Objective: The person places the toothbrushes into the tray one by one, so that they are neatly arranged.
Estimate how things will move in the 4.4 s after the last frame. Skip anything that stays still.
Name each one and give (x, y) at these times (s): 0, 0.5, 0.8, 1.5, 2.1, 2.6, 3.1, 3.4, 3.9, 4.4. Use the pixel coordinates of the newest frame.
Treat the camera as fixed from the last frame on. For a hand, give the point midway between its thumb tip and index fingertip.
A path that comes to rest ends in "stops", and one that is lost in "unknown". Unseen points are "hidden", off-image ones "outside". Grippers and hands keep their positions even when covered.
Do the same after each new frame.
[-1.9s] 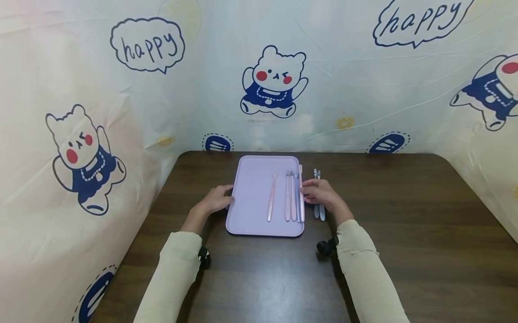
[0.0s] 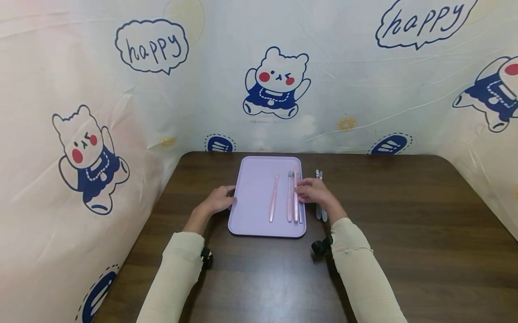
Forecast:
pink toothbrush: (295, 196) (294, 196) (292, 197) (290, 195) (286, 195) stops
right hand: (288, 187) (286, 187) (285, 187) (282, 187) (279, 187) (277, 188) (281, 186) (290, 184) (297, 185) (300, 184)

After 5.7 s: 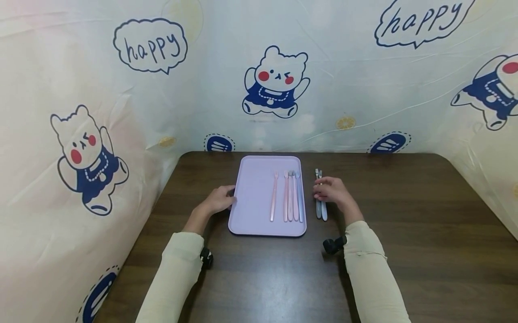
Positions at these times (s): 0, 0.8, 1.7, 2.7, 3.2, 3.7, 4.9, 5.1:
right hand: (308, 184) (317, 186) (317, 189) (316, 191) (318, 189) (317, 188) (311, 185) (310, 184)

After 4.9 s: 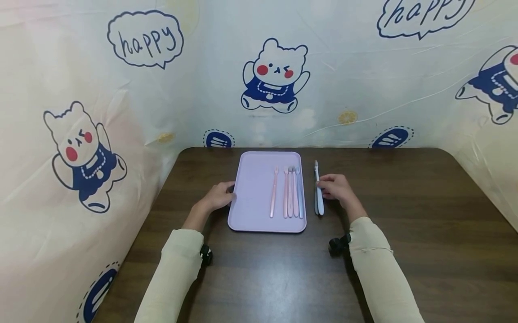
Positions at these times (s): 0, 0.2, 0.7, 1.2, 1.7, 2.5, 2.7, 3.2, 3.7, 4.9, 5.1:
light blue toothbrush: (319, 188) (318, 187) (313, 185) (306, 188) (300, 189) (292, 189) (290, 189) (286, 189) (283, 188) (279, 192) (279, 192)
right hand: (311, 182) (310, 181) (305, 179) (297, 182) (291, 182) (283, 184) (283, 184) (278, 184) (274, 184) (276, 182) (279, 182)

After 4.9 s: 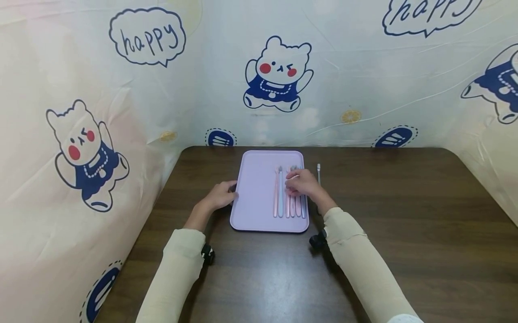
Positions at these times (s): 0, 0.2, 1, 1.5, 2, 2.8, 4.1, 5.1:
right hand: (279, 181) (281, 181) (285, 181) (288, 180) (292, 179) (298, 179) (310, 180) (314, 184)

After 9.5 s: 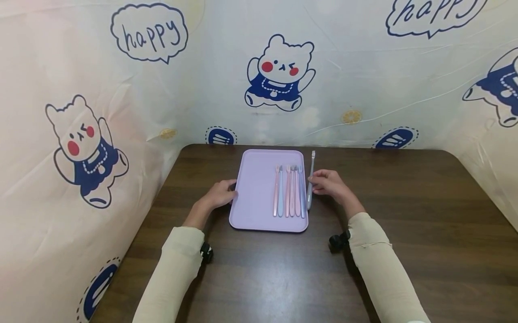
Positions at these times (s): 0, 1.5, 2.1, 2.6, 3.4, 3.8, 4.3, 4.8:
gray toothbrush: (311, 180) (299, 178) (293, 177) (291, 178) (279, 180) (273, 184) stops
right hand: (303, 179) (290, 177) (285, 177) (283, 177) (271, 179) (265, 180) (262, 181) (262, 184)

